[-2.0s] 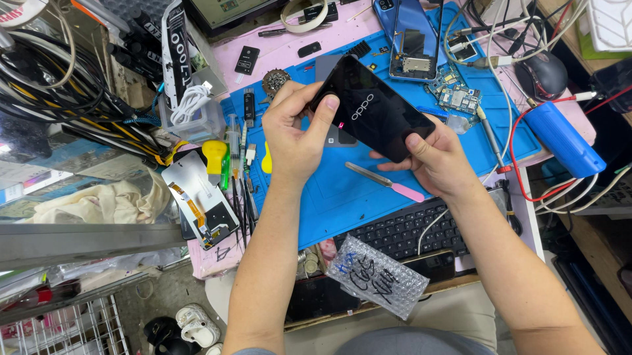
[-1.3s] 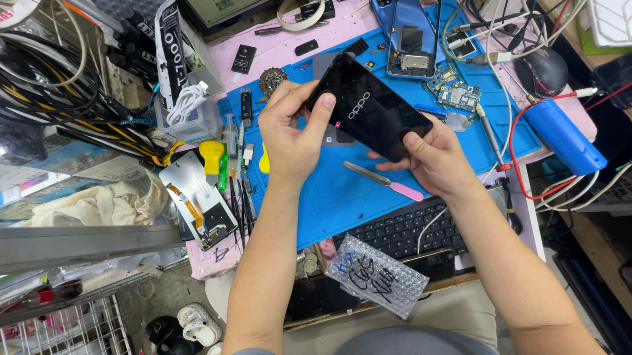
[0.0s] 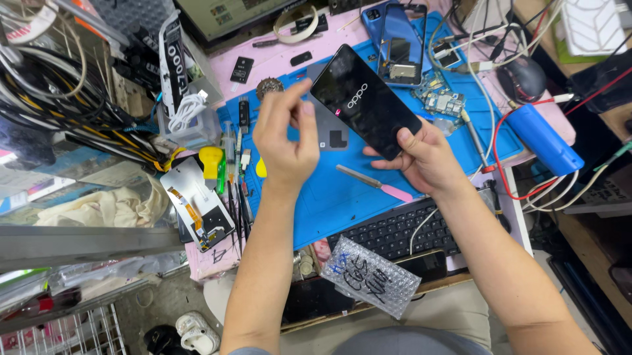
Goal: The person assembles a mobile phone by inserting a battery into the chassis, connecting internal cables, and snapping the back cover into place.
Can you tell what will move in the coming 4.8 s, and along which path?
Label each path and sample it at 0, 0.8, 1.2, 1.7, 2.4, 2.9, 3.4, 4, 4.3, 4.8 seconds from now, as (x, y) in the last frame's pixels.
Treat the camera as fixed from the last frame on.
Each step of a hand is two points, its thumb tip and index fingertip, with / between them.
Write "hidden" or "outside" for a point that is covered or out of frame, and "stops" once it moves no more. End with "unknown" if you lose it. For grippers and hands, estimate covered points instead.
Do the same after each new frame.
black OPPO phone with open back: (366, 102) (353, 100) (353, 98) (356, 91) stops
LCD panel with orange flex cable: (196, 203) (196, 203) (200, 200) (225, 187) (321, 181) (333, 186) (335, 185) (328, 185) stops
left hand: (308, 102)/(309, 81) (260, 242)/(238, 240) (208, 229)/(152, 230) (216, 233)/(202, 227) (299, 236)/(284, 222) (307, 240)/(287, 229) (308, 239)/(290, 228) (305, 243)/(288, 227) stops
right hand: (403, 128)/(383, 114) (387, 127)/(368, 112) (387, 127)/(370, 115) (392, 123)/(373, 105) (394, 122)/(376, 107) unknown

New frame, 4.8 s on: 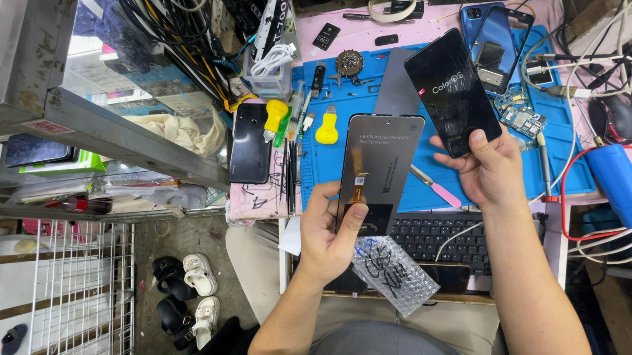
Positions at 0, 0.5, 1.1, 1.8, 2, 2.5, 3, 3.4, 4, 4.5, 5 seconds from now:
LCD panel with orange flex cable: (378, 174) (377, 173) (375, 171) (362, 161) (366, 167) (351, 151) (242, 150) (260, 144) (274, 140) stops
left hand: (363, 208)/(351, 190) (364, 208)/(352, 190) (333, 200)/(347, 186) (356, 201)/(345, 173) (359, 202)/(348, 175) (337, 188)/(326, 171) (233, 172)/(220, 156) (257, 167)/(241, 156) (404, 208)/(401, 202) (415, 196)/(407, 193) (363, 198)/(359, 187)

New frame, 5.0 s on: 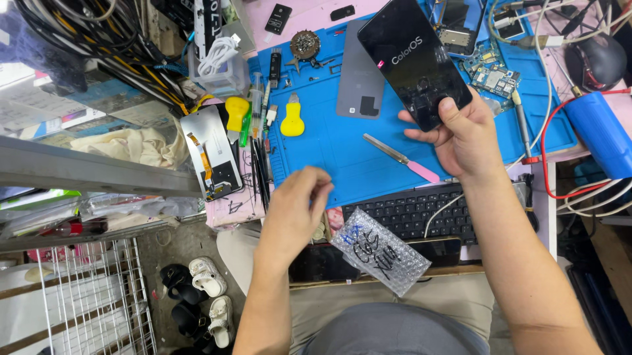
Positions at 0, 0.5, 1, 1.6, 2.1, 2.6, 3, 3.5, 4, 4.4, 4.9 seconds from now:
black OPPO phone with open back: (415, 62) (413, 61) (412, 59) (412, 62) (413, 61) (417, 58) (419, 59) (417, 57) (401, 62) (367, 76) (356, 81)
pink-handled metal file: (402, 159) (402, 159) (402, 159) (402, 159) (402, 159) (310, 102) (300, 89) (294, 93) stops
blue phone mid-frame: (460, 19) (460, 19) (460, 19) (460, 19) (460, 19) (460, 19) (460, 19) (460, 19) (460, 19) (460, 19) (463, 6)
left hand: (330, 188)/(323, 177) (327, 210)/(334, 189) (270, 154)/(265, 151) (216, 156)/(217, 140) (372, 172)/(388, 150) (314, 116)/(309, 108) (304, 99)/(299, 90) (467, 296)/(471, 293) (401, 95)/(347, 41) (382, 92)/(326, 18) (361, 95)/(317, 20)
right hand: (446, 97)/(432, 76) (445, 96)/(428, 76) (443, 96)/(428, 76) (444, 97)/(429, 78) (443, 97)/(431, 75) (447, 97)/(436, 76) (449, 97)/(435, 77) (447, 96)/(433, 76) (425, 105)/(428, 87) (398, 129)/(402, 90) (469, 63)/(469, 45)

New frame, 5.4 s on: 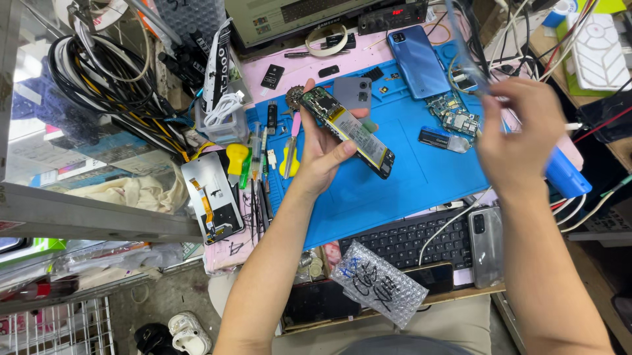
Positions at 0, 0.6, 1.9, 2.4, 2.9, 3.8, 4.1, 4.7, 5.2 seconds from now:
black OPPO phone with open back: (348, 131) (346, 131) (330, 126) (318, 126) (305, 125) (323, 132) (337, 141) (358, 164) (372, 171)
blue phone mid-frame: (466, 49) (432, 142) (389, 173) (387, 186) (392, 187) (414, 134) (404, 135) (394, 173) (397, 157)
left hand: (355, 146)/(310, 82) (351, 148)/(307, 80) (344, 142)/(286, 86) (330, 139)/(272, 89) (310, 135)/(258, 90) (319, 141)/(286, 84) (341, 156)/(306, 86) (362, 185)/(346, 102) (379, 198)/(355, 120)
right hand: (494, 103)/(500, 99) (463, 191)/(467, 185) (414, 223)/(383, 203) (397, 172)/(357, 174) (422, 173)/(380, 161) (439, 165)/(422, 166) (428, 167)/(409, 147) (406, 190)/(384, 165) (414, 183)/(395, 155)

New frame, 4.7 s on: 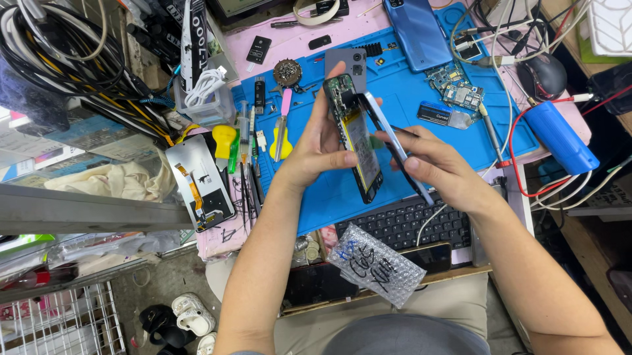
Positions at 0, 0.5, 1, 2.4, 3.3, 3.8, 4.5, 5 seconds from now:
black OPPO phone with open back: (354, 138) (369, 145) (373, 144) stops
blue phone mid-frame: (393, 146) (396, 128) (392, 134) (383, 132) stops
left hand: (358, 161)/(339, 67) (377, 174)/(349, 89) (375, 168)/(358, 95) (379, 172)/(352, 78) (382, 176)/(352, 77) stops
right hand: (407, 165)/(382, 137) (415, 156)/(394, 126) (410, 165)/(394, 138) (391, 171)/(374, 148) (396, 169)/(377, 147) (397, 171)/(379, 148) (403, 166)/(380, 150) (399, 167)/(381, 146)

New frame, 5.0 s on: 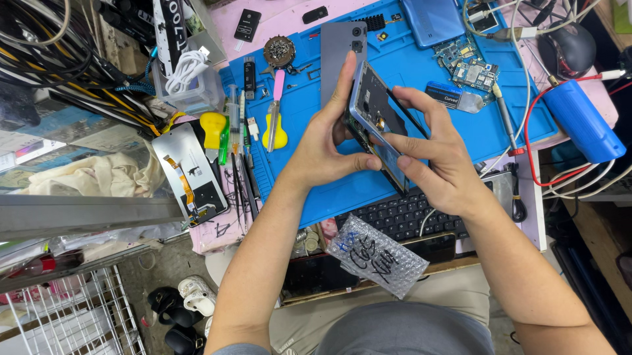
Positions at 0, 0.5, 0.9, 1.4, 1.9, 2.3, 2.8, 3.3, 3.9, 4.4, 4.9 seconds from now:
black OPPO phone with open back: (375, 138) (375, 137) (362, 121) (367, 117) (345, 111) (343, 107) (346, 103) (345, 98) (359, 103) stops
blue phone mid-frame: (383, 120) (378, 124) (377, 119) (369, 113) (340, 105) (340, 103) (343, 99) (343, 95) (359, 101) stops
left hand: (385, 170)/(346, 62) (386, 169)/(342, 60) (372, 146)/(335, 53) (370, 144)/(342, 59) (308, 93)/(312, 49) (310, 92)/(309, 48) (340, 122)/(309, 46) (342, 124)/(310, 49) (371, 132)/(327, 56) (372, 134)/(331, 60) (372, 136)/(330, 62)
right hand: (399, 161)/(380, 138) (396, 169)/(377, 148) (389, 162)/(386, 121) (380, 168)/(404, 89) (397, 147)/(387, 127) (394, 149)/(385, 123) (373, 152)/(375, 120) (368, 141)/(365, 115) (376, 140)/(377, 124) (381, 138)/(381, 125) (381, 139)/(378, 124)

